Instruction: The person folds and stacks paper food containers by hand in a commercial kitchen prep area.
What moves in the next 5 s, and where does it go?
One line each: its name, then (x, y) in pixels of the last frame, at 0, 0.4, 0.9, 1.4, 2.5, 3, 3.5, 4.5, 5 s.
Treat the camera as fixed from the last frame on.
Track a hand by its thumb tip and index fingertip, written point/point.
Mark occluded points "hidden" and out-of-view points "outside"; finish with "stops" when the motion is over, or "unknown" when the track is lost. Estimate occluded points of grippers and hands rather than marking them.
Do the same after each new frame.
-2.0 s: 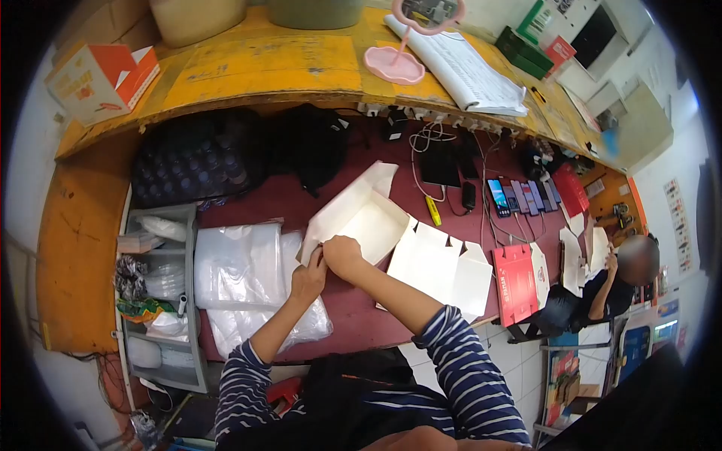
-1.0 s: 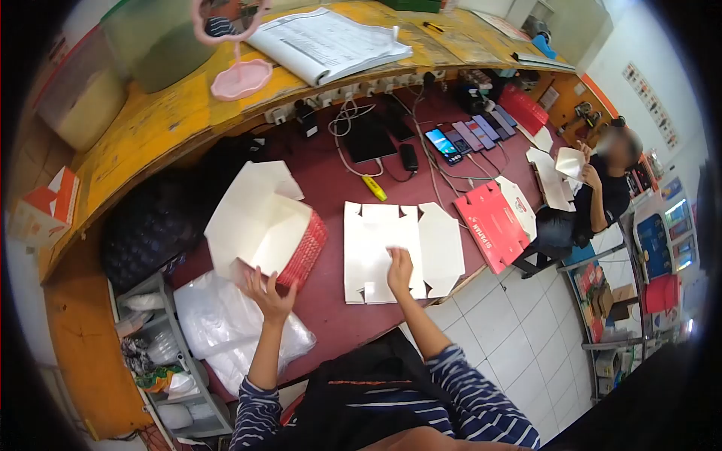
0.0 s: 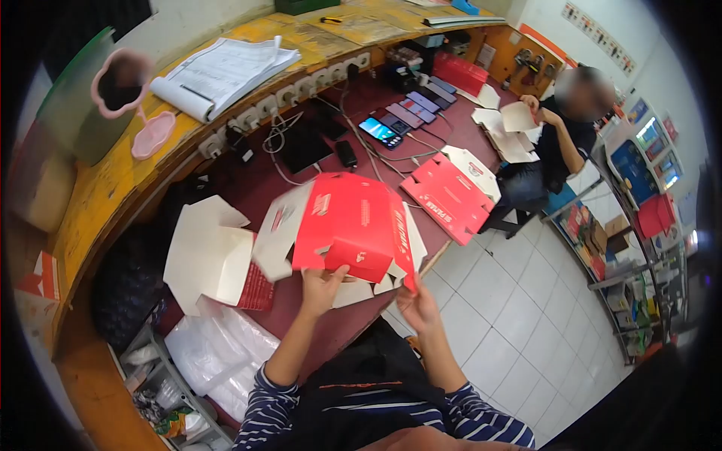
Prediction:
red and white paper food box: (347, 225) (378, 254) (367, 240) (352, 253) (358, 281) (331, 255) (322, 254) (296, 287) (184, 271)
left hand: (343, 263)/(341, 249) (375, 279)/(367, 256) (319, 267)/(333, 250) (314, 292)/(311, 279) (310, 307)/(345, 296) (327, 283)/(324, 274) (313, 278)/(331, 274) (314, 315)/(311, 314) (233, 313)/(233, 301)
right hand: (418, 277)/(410, 280) (404, 280)/(411, 271) (398, 282)/(413, 264) (347, 315)/(361, 287) (381, 291)/(381, 272) (381, 274)/(392, 266) (348, 270)/(351, 262) (323, 277)/(329, 258) (239, 317)/(244, 307)

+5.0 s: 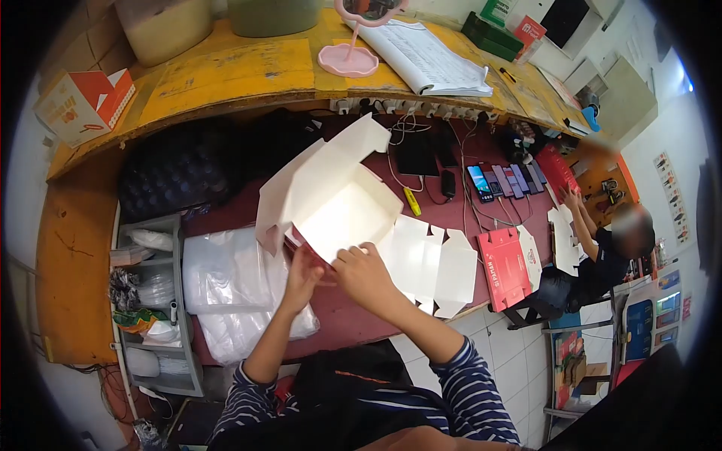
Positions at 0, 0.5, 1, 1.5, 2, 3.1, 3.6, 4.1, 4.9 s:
red and white paper food box: (342, 203) (307, 202) (318, 207) (326, 211) (332, 209) (322, 210) stops
red and white paper food box: (423, 263) (423, 263) (423, 263) (423, 263) (423, 263) (454, 237) (472, 266) (503, 256) (442, 277)
stack of nested red paper boxes: (296, 242) (309, 251) (322, 258) (334, 265) (354, 253) (346, 259) stops
left hand: (322, 264)/(322, 252) (303, 265)/(304, 261) (307, 270)/(308, 263) (309, 265)/(303, 248) (337, 266)/(322, 259) (437, 262)/(443, 261) (467, 306)/(468, 284) (449, 303)/(444, 272) (426, 331)/(436, 295)
right hand: (333, 272)/(342, 265) (310, 254)/(319, 253) (299, 253)/(304, 254) (311, 223)/(324, 228) (352, 179)/(356, 186) (438, 309)/(424, 307) (489, 311)/(495, 305) (465, 320)/(477, 290) (500, 271)/(490, 257)

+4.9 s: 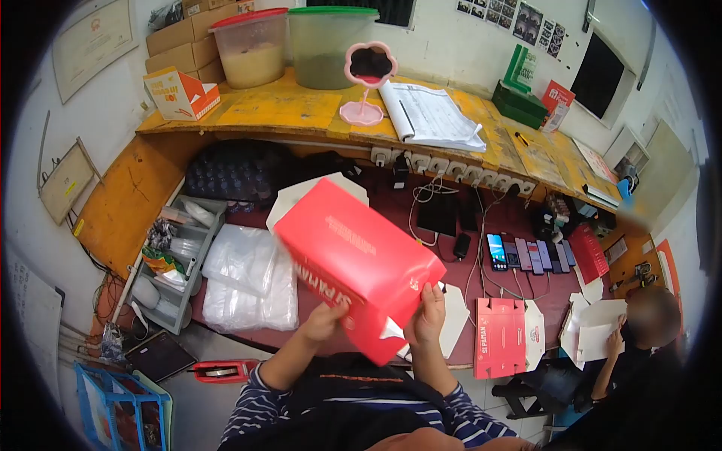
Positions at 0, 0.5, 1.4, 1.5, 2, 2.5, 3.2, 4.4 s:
red and white paper food box: (357, 262) (389, 248) (381, 256) (376, 258) (384, 288) (415, 304) (411, 301) (313, 218)
left hand: (332, 301)/(359, 286) (367, 280)/(361, 260) (356, 272)/(357, 281) (362, 280)/(357, 286) (338, 280)/(331, 247) (377, 349)/(389, 340) (377, 295)/(373, 294) (291, 266)/(292, 264)
right hand: (424, 284)/(418, 270) (432, 282)/(430, 270) (387, 279)/(403, 262) (382, 275)/(395, 260) (346, 274)/(348, 275) (396, 286)/(404, 287) (388, 325)/(391, 316) (294, 259)/(302, 257)

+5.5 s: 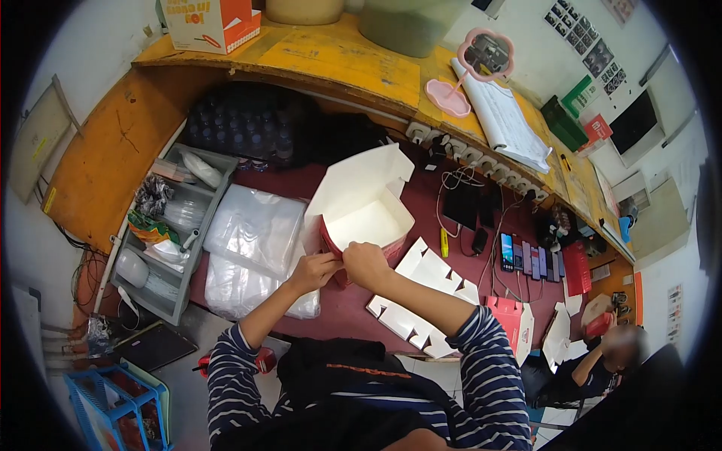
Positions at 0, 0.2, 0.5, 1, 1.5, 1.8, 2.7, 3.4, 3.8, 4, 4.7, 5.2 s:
red and white paper food box: (361, 214) (365, 216) (369, 220) (373, 222) (360, 214) (360, 213) (342, 193) stops
red and white paper food box: (423, 299) (423, 299) (423, 299) (423, 299) (423, 299) (423, 299) (475, 306) (531, 315) (534, 322) (557, 329) (521, 339) (546, 328)
left hand: (337, 268)/(340, 266) (338, 271)/(342, 270) (342, 277)/(347, 276) (333, 263)/(338, 251) (365, 273)/(350, 245) (362, 271)/(345, 246) (417, 324)/(419, 317) (475, 323)/(476, 303) (490, 331)/(491, 309) (481, 300)/(495, 300) (453, 297)/(451, 282) (463, 312)/(482, 313)
right hand: (353, 264)/(355, 261) (355, 271)/(358, 266) (337, 255)/(349, 257) (345, 249)/(350, 251) (398, 202)/(402, 203) (420, 205)/(421, 212) (488, 331)/(489, 327) (519, 343)/(517, 340) (507, 337)/(510, 328) (513, 341)/(524, 332) (518, 346)/(507, 335) (515, 323)/(516, 320)

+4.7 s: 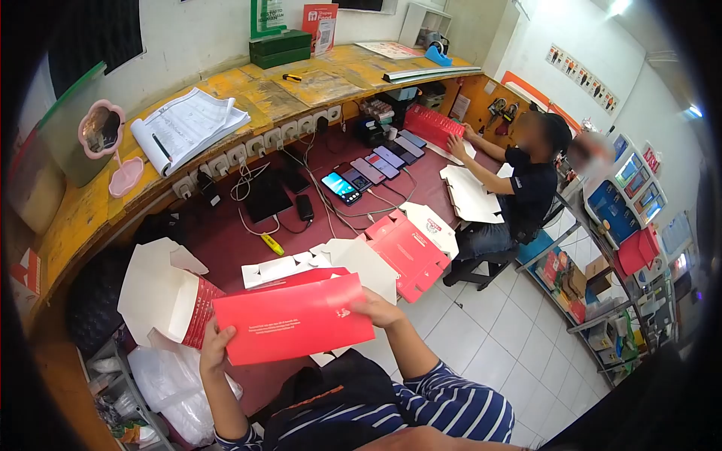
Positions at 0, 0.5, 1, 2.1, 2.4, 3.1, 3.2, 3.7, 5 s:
red and white paper food box: (293, 318) (297, 292) (250, 261) (273, 298) (183, 289) (158, 301) (158, 302) (169, 300) (162, 304)
red and white paper food box: (355, 271) (355, 271) (355, 271) (355, 271) (355, 271) (355, 271) (355, 271) (355, 271) (302, 307)
left hand: (225, 326)/(231, 306) (241, 331)/(257, 316) (254, 315)/(249, 306) (244, 341)/(222, 334) (186, 339)/(180, 330) (177, 354)/(175, 352) (177, 354)/(175, 353) (170, 348)/(164, 338) (195, 341)/(172, 338)
right hand: (346, 299)/(330, 297) (301, 294)/(303, 288) (317, 274)/(305, 264) (254, 324)/(250, 309) (207, 353)/(206, 344) (179, 344)/(181, 338) (180, 345)/(181, 341) (163, 340)/(167, 335) (294, 348)/(314, 330)

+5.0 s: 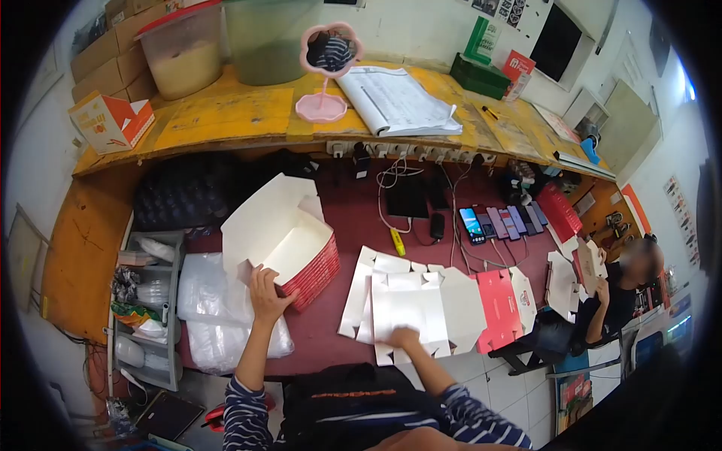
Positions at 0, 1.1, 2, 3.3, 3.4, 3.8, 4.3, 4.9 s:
red and white paper food box: (420, 312) (429, 291) (463, 296) (445, 279) (435, 260) (418, 288) (413, 285) (355, 281)
left hand: (296, 289)/(276, 275) (432, 331)/(424, 312) (408, 321)/(405, 303) (404, 315)/(394, 297) (393, 310)/(389, 295) (408, 317)/(394, 298) (379, 310)/(380, 319) (328, 302)/(318, 286)
right hand: (374, 341)/(396, 334) (468, 326)/(471, 330) (424, 337)/(447, 316) (450, 309)/(445, 301) (468, 306)/(460, 299) (437, 308)/(441, 297) (423, 310)/(428, 290) (329, 327)/(337, 302)

